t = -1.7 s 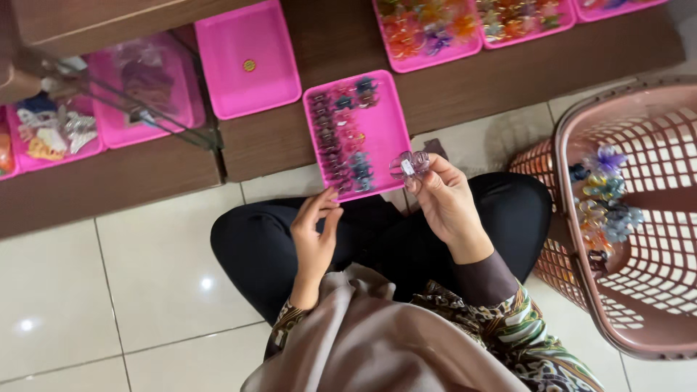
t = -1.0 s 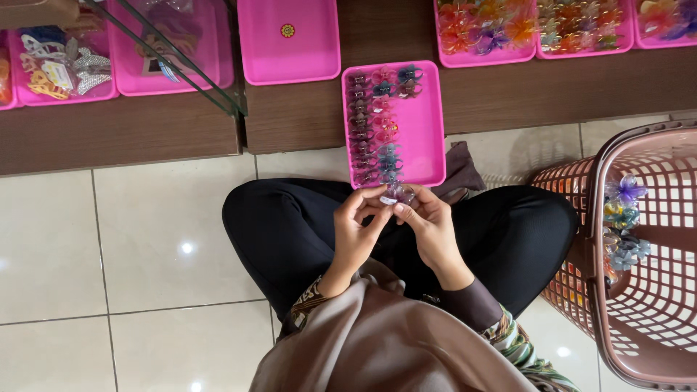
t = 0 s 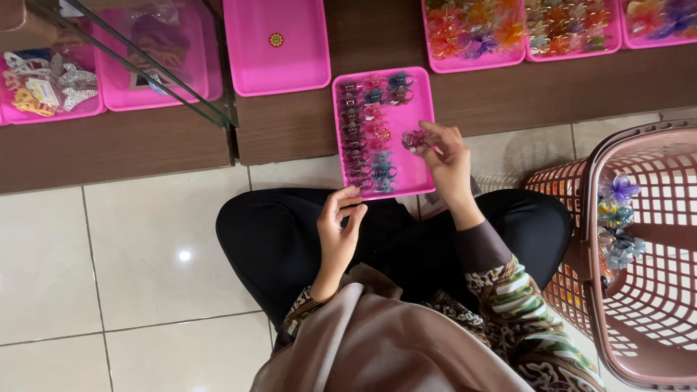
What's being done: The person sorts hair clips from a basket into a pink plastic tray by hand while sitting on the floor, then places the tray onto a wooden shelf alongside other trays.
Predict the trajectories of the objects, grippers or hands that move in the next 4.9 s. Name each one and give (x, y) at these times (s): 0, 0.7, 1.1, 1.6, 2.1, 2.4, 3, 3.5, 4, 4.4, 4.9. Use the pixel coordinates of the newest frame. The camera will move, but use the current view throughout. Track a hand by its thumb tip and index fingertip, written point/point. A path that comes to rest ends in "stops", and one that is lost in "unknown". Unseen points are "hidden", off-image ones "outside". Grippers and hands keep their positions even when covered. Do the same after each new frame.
translucent mauve hair clip: (415, 140) (400, 109) stops
left hand: (363, 203)/(355, 188) (346, 193)/(341, 182) (340, 190)/(339, 182) (342, 191)/(341, 183) (383, 198)/(381, 188) (412, 202)/(411, 192) (481, 223)/(479, 217) (485, 219)/(484, 212) (482, 218)/(482, 211) stops
right hand: (422, 147)/(424, 124) (407, 118)/(412, 106) (402, 116)/(408, 105) (404, 123)/(415, 107) (507, 176)/(518, 169) (654, 243)/(660, 246) (670, 288)/(664, 283) (624, 300)/(597, 280) (616, 314)/(616, 319) (644, 299)/(638, 300) (620, 262)/(622, 271)

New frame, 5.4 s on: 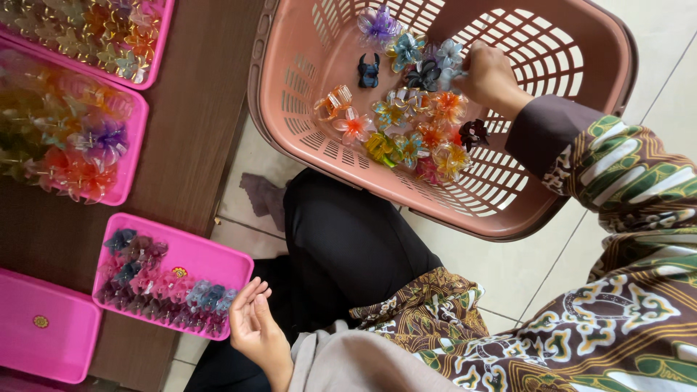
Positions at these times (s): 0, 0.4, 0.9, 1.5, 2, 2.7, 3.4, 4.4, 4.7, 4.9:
light blue flower hair clip: (450, 72) (452, 93) (274, 278) outside (196, 354) (165, 258) stops
left hand: (256, 295)/(254, 285) (249, 320)/(246, 309) outside/(219, 385) outside outside outside outside/(194, 391) (213, 342)/(193, 342) stops
right hand: (460, 82)/(467, 72) (455, 93)/(458, 88) (294, 279)/(281, 255) outside (201, 360)/(183, 350) (171, 261)/(159, 265) (167, 277)/(147, 278) (450, 53)/(451, 57) (442, 54)/(451, 55) (473, 50)/(452, 49)

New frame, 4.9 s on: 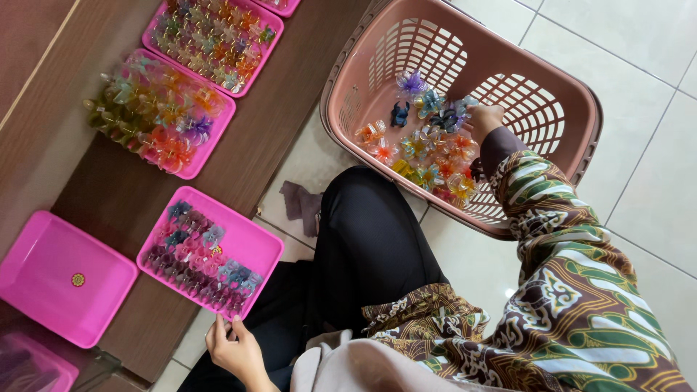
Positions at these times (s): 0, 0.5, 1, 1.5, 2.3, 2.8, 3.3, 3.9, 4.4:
light blue flower hair clip: (466, 106) (451, 92) (312, 172) (222, 244) stops
left hand: (235, 318)/(217, 313) (235, 318)/(217, 313) (224, 332)/(206, 326) (221, 328)/(200, 326) (221, 329)/(202, 325) (226, 319)/(207, 318) (219, 324)/(205, 319) (219, 324)/(210, 316) (218, 324)/(211, 315)
right hand: (484, 110)/(468, 109) (453, 105)/(463, 93) (321, 179)/(330, 171) (233, 247)/(210, 228) (232, 250)/(216, 246) (230, 251)/(215, 242) (301, 162)/(299, 159) (435, 108)/(422, 90) (440, 108)/(426, 103)

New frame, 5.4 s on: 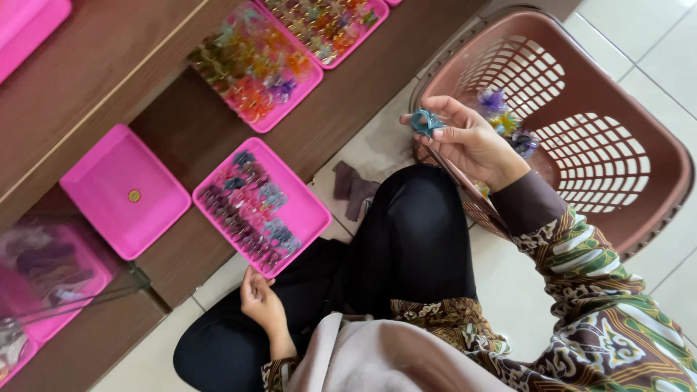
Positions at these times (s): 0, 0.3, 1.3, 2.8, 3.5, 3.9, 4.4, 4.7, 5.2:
dark teal flower hair clip: (425, 122) (330, 160) (288, 215) (300, 208) stops
left hand: (257, 278)/(250, 266) (259, 275)/(250, 264) (259, 279)/(247, 270) (265, 275)/(260, 265) (270, 272)/(267, 262) (275, 271)/(269, 260) stops
right hand: (435, 134)/(427, 106) (344, 157)/(323, 145) (292, 224)/(286, 211) (467, 139)/(470, 132) (556, 134)/(549, 133) (524, 135)/(507, 133) (508, 180)/(508, 177) (518, 218)/(516, 220) (523, 215)/(525, 221)

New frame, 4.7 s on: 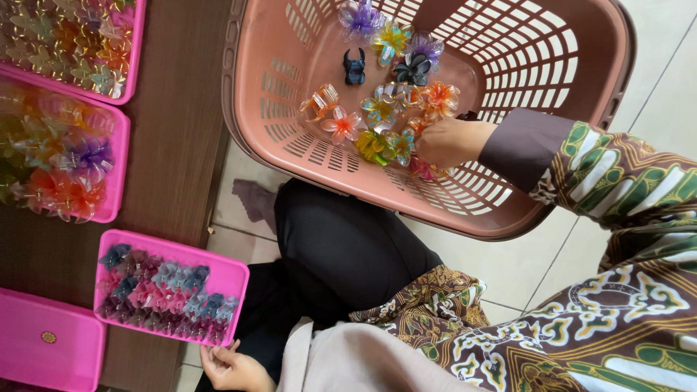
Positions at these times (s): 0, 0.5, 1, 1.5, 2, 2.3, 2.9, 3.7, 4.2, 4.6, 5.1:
black flower hair clip: (412, 70) (412, 70) (412, 70) (412, 70) (422, 72) (461, 67) (459, 83) (466, 79) stops
right hand: (437, 156)/(437, 157) (442, 150)/(446, 156) (454, 76)/(447, 85) (412, 97)/(401, 57) (411, 94)/(405, 72) (446, 55)/(449, 57) (444, 86)/(449, 73) (479, 101)/(479, 96) (447, 167)/(444, 145) (457, 111)/(441, 127) (466, 105)/(444, 127)

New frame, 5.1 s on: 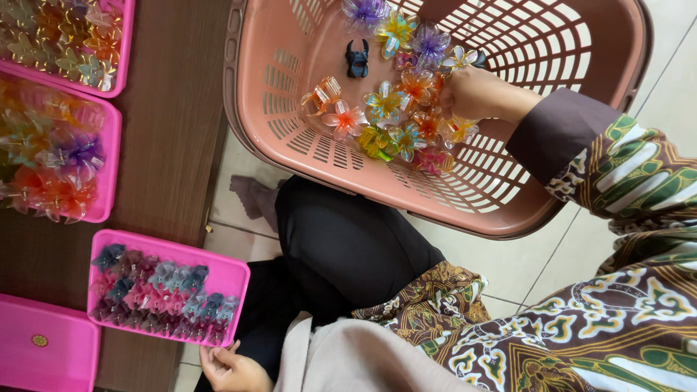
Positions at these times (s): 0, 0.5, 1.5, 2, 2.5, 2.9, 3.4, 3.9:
pink plastic tray with rows of clips: (169, 289) (169, 289) (169, 289) (169, 289) (158, 282) (164, 271) stops
left hand: (216, 350)/(204, 342) (215, 350)/(205, 342) (214, 347)/(201, 339) (205, 352)/(181, 351) (214, 344)/(172, 360) (217, 342)/(171, 360) (219, 336)/(175, 352) (219, 342)/(171, 363)
right hand: (469, 98)/(447, 120) (467, 87)/(467, 108) (408, 53)/(402, 56) (270, 230)/(260, 230) (204, 281)/(166, 270) (215, 257)/(192, 245) (234, 257)/(204, 245) (230, 261)/(206, 256)

